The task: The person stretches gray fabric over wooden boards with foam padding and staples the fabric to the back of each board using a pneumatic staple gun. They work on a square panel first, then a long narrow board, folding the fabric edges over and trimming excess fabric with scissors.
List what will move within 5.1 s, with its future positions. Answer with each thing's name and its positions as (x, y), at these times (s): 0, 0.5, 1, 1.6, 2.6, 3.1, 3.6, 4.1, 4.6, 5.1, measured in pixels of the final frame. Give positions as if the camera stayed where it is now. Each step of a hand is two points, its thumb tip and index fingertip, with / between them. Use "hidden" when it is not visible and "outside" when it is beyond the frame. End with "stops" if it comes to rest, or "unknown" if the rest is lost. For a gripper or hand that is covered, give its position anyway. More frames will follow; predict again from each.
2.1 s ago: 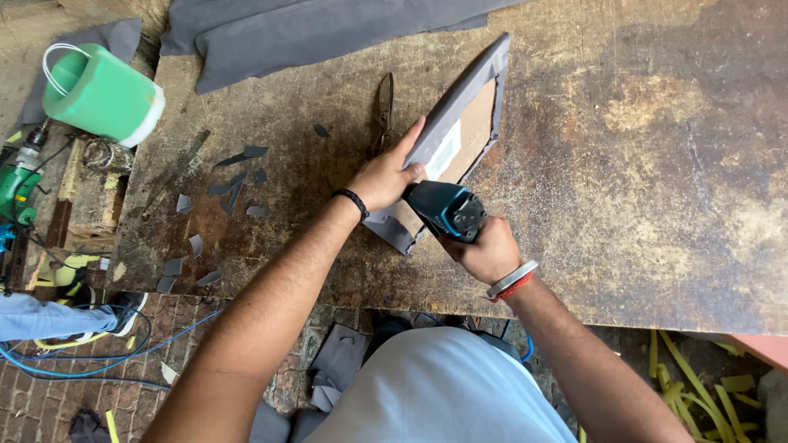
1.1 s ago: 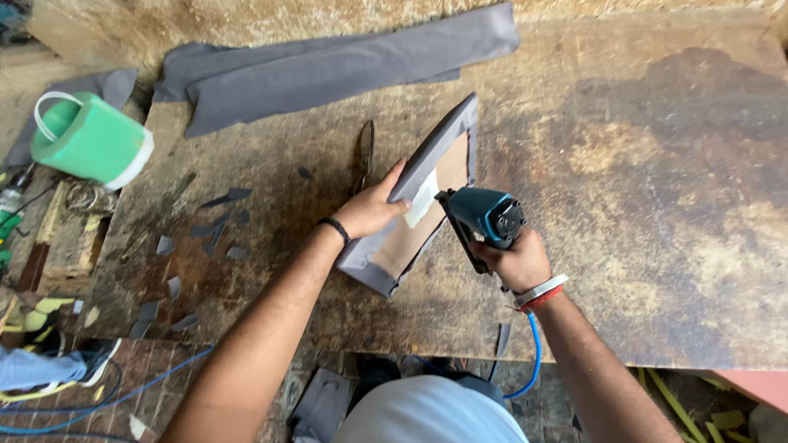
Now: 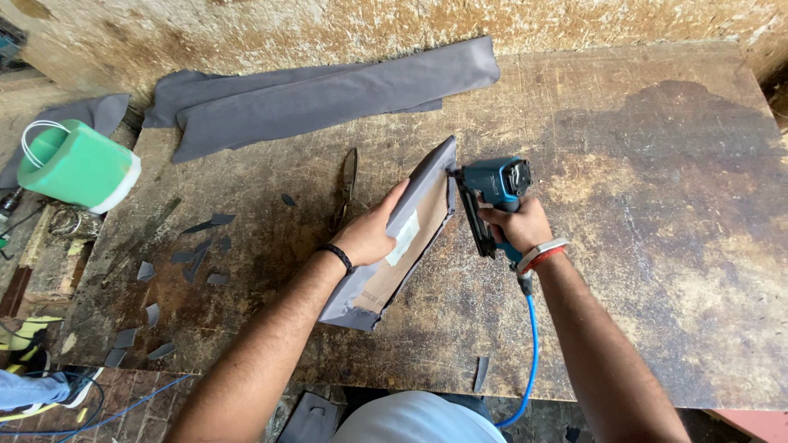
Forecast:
square gray upholstered panel: (396, 236) (392, 283) (402, 293) (360, 356) outside stops
blue pneumatic staple gun: (494, 197) (539, 278) (543, 290) stops
long narrow board with gray fabric: (337, 98) (337, 98) (337, 98) (337, 98) (337, 98) (337, 98) (337, 98) (337, 98) (331, 127) (282, 269)
left hand: (389, 245)/(402, 180) (373, 311)/(404, 276) (347, 351)/(310, 334) outside outside (366, 348)/(364, 338) (364, 237)/(360, 211) (343, 140)/(353, 118) (326, 157)/(335, 102) (270, 309)/(279, 238)
right hand: (484, 217)/(491, 218) (525, 288)/(542, 266) (448, 347)/(472, 313) (368, 380)/(371, 351) (402, 353)/(401, 348) (443, 307)/(448, 300) (399, 273)/(420, 235) (399, 289)/(423, 252) (391, 284)/(416, 246) (488, 251)/(518, 246)

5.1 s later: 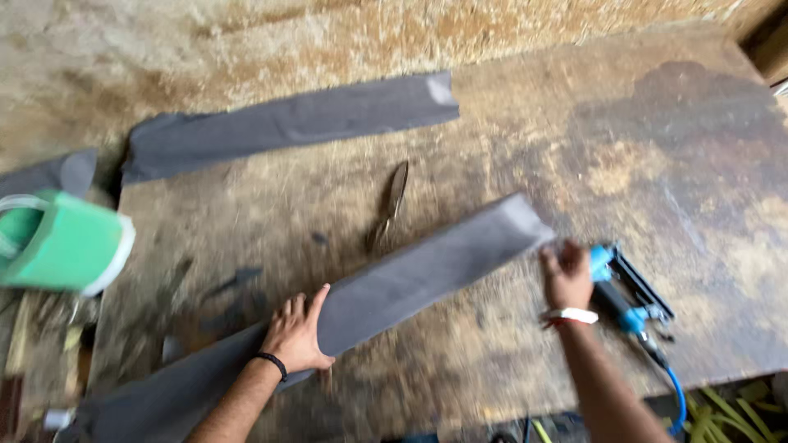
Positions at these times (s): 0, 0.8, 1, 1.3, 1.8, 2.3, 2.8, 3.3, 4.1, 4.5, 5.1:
long narrow board with gray fabric: (339, 317) outside outside outside outside outside outside outside outside outside outside
left hand: (329, 363)/(322, 284) outside outside/(443, 436) outside/(475, 439) outside/(453, 435) outside/(423, 420) outside/(428, 415) outside/(430, 404) outside/(395, 436) outside outside
right hand: (541, 255)/(565, 244) outside outside outside outside outside outside outside outside outside outside

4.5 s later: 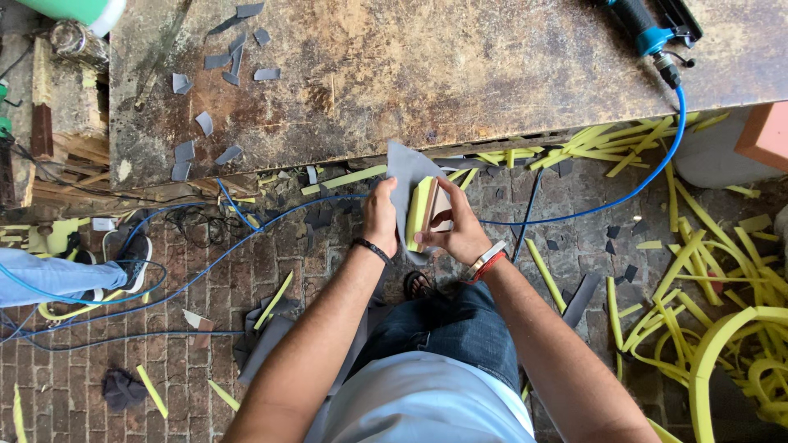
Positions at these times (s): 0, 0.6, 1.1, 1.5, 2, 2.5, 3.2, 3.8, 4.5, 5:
blue pneumatic staple gun: (648, 20) (648, 20) (648, 20) (648, 20) (648, 20) outside (520, 147) (549, 72) (554, 80) (554, 80)
long narrow board with gray fabric: (419, 209) (439, 203) (429, 222) (413, 214) (433, 203) (437, 192) (455, 184) (449, 177) (451, 166) (437, 177)
left hand: (391, 180)/(401, 180) (437, 197)/(428, 162) (419, 183)/(436, 169) (412, 200)/(397, 174) (428, 197)/(413, 156) (427, 187)/(407, 152) (451, 177)/(433, 133) (446, 167)/(424, 129) (430, 133)/(445, 119) (434, 185)/(412, 156)
right hand: (416, 242)/(439, 178) (453, 190)/(444, 193) (455, 189)/(440, 193) (435, 186)/(421, 187) (539, 138)/(546, 131) (592, 32)/outside (513, 179)/(510, 163) (522, 104)/(528, 55) (459, 204)/(461, 138) (441, 202)/(461, 145)

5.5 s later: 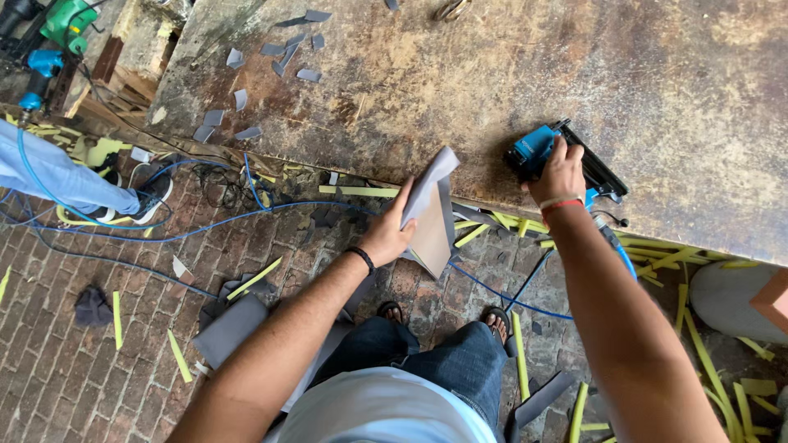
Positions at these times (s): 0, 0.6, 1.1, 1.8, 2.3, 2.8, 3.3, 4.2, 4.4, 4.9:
blue pneumatic staple gun: (561, 162) (467, 217) (464, 224) (538, 184) (595, 169) stops
long narrow board with gray fabric: (428, 215) (427, 217) (434, 219) (434, 219) (435, 220) (545, 246) (509, 306) (420, 257) (433, 253) (408, 245)
left hand: (414, 228)/(406, 181) (411, 221)/(412, 173) (420, 223)/(425, 169) (417, 232)/(414, 178) (417, 237)/(412, 194) (502, 302)/(518, 228) (307, 260)/(337, 221) (443, 247)/(462, 216) (447, 249)/(467, 225) (373, 241)/(385, 222)
right hand: (521, 187)/(562, 134) (459, 237)/(474, 224) (459, 244)/(469, 226) (519, 203)/(541, 191) (497, 219)/(504, 192) (489, 253)/(496, 235) (707, 388)/(674, 334) (440, 271)/(473, 232) (432, 260)/(452, 221) (429, 252)/(440, 224)

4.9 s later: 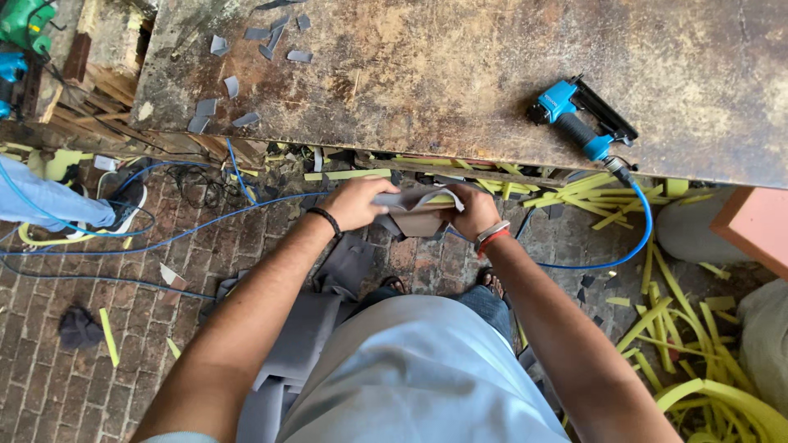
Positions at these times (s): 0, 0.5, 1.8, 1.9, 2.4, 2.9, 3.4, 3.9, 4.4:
blue pneumatic staple gun: (582, 119) (582, 119) (582, 119) (582, 119) (582, 119) (582, 119) (582, 119) (583, 116) (445, 176)
long narrow board with gray fabric: (419, 209) (414, 204) (418, 205) (419, 204) (427, 216) (431, 227) (417, 215) (387, 210) (383, 207)
left hand: (386, 210)/(395, 191) (400, 216)/(392, 192) (400, 224)/(392, 221) (398, 242)/(384, 230) (440, 206)/(436, 175) (438, 186)/(452, 184) (434, 190)/(435, 162) (379, 195)/(369, 159) (378, 193)/(366, 152)
right hand: (437, 214)/(445, 187) (433, 209)/(437, 176) (454, 198)/(439, 195) (455, 200)/(441, 198) (472, 189)/(455, 192) (473, 181)/(459, 188) (447, 181)/(436, 185) (533, 141)/(581, 98) (441, 205)/(447, 176)

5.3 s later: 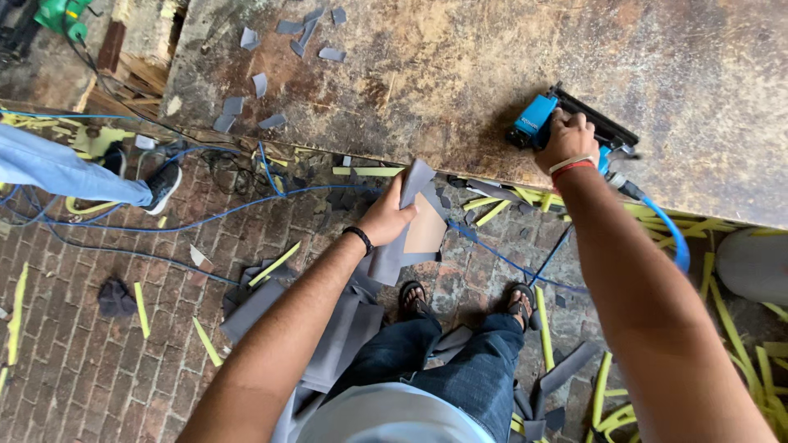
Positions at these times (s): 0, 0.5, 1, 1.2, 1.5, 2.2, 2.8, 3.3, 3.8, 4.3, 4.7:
blue pneumatic staple gun: (566, 130) (571, 135) (571, 135) (571, 135) (569, 130) (454, 225) (436, 242) (438, 241) (576, 333) (670, 405) (591, 194)
long narrow board with gray fabric: (412, 224) (434, 233) (422, 209) (419, 214) (417, 214) (411, 214) (410, 211) (409, 211) (463, 220) (521, 105) (587, 130)
left hand: (418, 206)/(409, 164) (435, 195)/(445, 175) (417, 237)/(400, 195) (414, 237)/(396, 190) (407, 236)/(389, 190) (402, 231)/(384, 181) (402, 237)/(387, 181) (396, 234)/(378, 188) (453, 137)/(443, 122) (243, 25)/(279, 7) (375, 128)/(384, 135)
right hand: (530, 150)/(557, 103) (447, 224)/(436, 229) (428, 215)/(419, 224) (450, 190)/(461, 190) (531, 149)/(567, 107) (452, 245)/(459, 214) (435, 258)/(443, 228) (438, 256)/(453, 240) (554, 326)/(568, 330) (642, 385)/(645, 391) (570, 230)/(606, 188)

